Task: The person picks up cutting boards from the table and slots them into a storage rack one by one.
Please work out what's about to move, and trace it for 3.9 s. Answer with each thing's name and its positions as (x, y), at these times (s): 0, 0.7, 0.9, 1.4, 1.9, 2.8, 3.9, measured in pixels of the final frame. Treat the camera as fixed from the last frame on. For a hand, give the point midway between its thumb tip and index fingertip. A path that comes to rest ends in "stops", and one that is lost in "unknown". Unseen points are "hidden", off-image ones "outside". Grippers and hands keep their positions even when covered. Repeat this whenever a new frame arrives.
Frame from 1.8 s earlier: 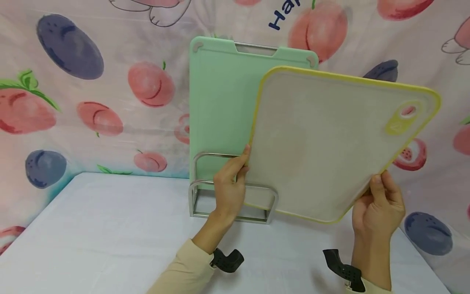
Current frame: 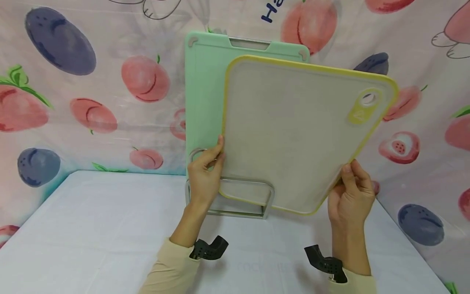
grey cutting board with yellow rim: (294, 134) (286, 132) (284, 133) (281, 131) (277, 130) (264, 129) (250, 126)
left hand: (225, 147) (217, 145) (215, 145) (213, 144) (208, 145) (202, 145) (186, 143)
right hand: (349, 163) (341, 161) (339, 162) (336, 161) (332, 161) (322, 158) (308, 158)

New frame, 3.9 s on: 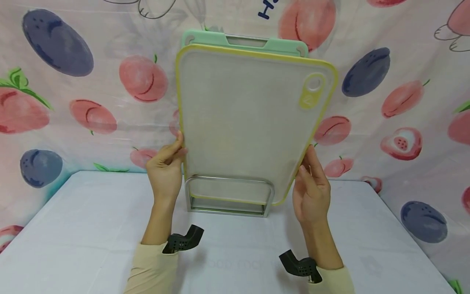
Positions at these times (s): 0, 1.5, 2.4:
grey cutting board with yellow rim: (248, 125) (237, 125) (237, 125)
left hand: (185, 143) (175, 142) (180, 139)
right hand: (307, 156) (297, 157) (293, 157)

